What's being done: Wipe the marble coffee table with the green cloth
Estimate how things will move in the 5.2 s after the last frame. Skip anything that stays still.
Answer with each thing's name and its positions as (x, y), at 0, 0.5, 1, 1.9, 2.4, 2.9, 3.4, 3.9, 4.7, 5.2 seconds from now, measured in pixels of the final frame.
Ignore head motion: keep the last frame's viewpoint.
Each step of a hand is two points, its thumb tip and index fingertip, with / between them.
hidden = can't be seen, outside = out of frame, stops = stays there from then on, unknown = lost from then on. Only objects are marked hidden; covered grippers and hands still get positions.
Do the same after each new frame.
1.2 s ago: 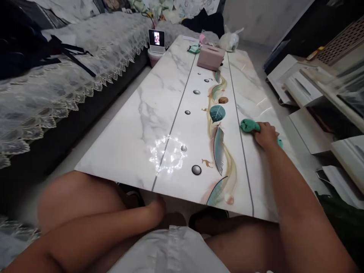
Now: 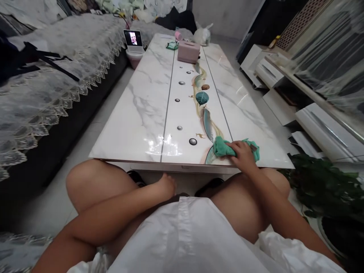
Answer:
green cloth: (234, 149) (215, 140) (204, 87) (185, 125) (171, 92) (157, 146) (155, 107) (154, 102) (134, 151) (171, 95)
left hand: (174, 196)/(175, 188) (149, 173)/(163, 150) (151, 174)/(164, 161) (137, 115)/(136, 111) (136, 115)/(137, 111) (135, 115)/(137, 112) (136, 117)/(138, 114) (116, 116)/(120, 124) (111, 127)/(114, 133) (111, 124)/(114, 132)
right hand: (229, 154)/(221, 145) (216, 140)/(208, 135) (200, 88)/(206, 84) (180, 129)/(174, 129) (162, 93)/(161, 92) (145, 148)/(139, 148) (146, 107)/(145, 108) (142, 101)/(145, 102) (118, 156)/(112, 159) (160, 95)/(163, 92)

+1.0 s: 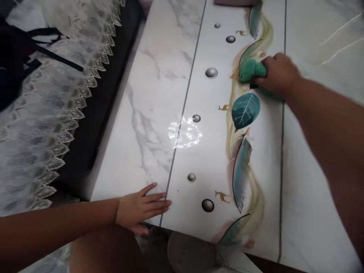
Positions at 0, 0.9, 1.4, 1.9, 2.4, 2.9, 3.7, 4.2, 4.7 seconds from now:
green cloth: (256, 74) (203, 154) (190, 89) (162, 183) (163, 121) (162, 111) (134, 196) (190, 96) (180, 132)
left hand: (150, 231)/(168, 209) (141, 133)/(142, 122) (139, 133)/(143, 122) (139, 134)/(143, 123) (140, 135)/(144, 125) (118, 133)/(125, 139) (116, 145)/(120, 152) (115, 142)/(120, 150) (108, 148)/(112, 147)
right hand: (247, 78)/(263, 66) (195, 160)/(187, 156) (174, 94)/(175, 88) (147, 185)/(143, 181) (151, 122)/(152, 120) (147, 111)/(152, 109) (115, 207)/(111, 208) (173, 96)/(178, 88) (163, 140)/(162, 126)

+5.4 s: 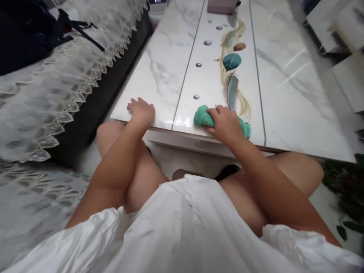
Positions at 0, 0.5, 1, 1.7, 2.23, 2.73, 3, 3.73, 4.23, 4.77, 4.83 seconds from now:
green cloth: (219, 121) (214, 100) (212, 87) (242, 65) (295, 99) (239, 127) (279, 84) (333, 151) (285, 111) (302, 129) (312, 132)
right hand: (206, 125)/(205, 114) (200, 100)/(197, 92) (197, 91)/(194, 84) (231, 61)/(236, 61) (282, 104)/(277, 97) (235, 129)/(217, 123) (278, 84)/(270, 77) (331, 160)/(316, 145) (275, 109)/(276, 104) (296, 132)/(283, 125) (307, 138)/(291, 130)

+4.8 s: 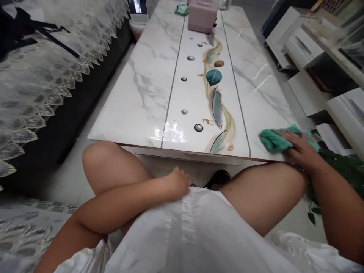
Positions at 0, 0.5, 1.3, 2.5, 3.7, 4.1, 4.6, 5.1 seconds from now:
green cloth: (286, 140) (283, 97) (275, 149) (240, 87) (180, 113) (199, 79) (177, 80) (167, 148)
left hand: (189, 190)/(189, 183) (182, 182)/(182, 175) (187, 184)/(187, 176) (183, 179)/(182, 172) (189, 183)/(188, 176) (190, 197)/(190, 177) (185, 203)/(186, 185) (184, 196)/(186, 186)
right hand: (282, 145)/(268, 138) (280, 98)/(273, 95) (272, 155)/(259, 149) (241, 80)/(238, 80) (162, 117)/(166, 115) (185, 75)/(189, 75) (159, 77)/(164, 75) (143, 153)/(147, 157)

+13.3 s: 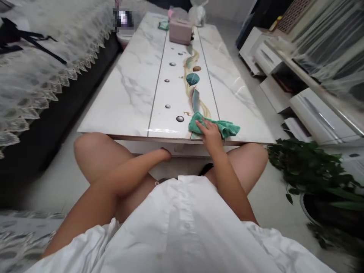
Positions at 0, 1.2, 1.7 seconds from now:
green cloth: (214, 127) (241, 85) (255, 100)
right hand: (205, 133)/(192, 122) (243, 85)/(243, 83) (256, 99)/(256, 99)

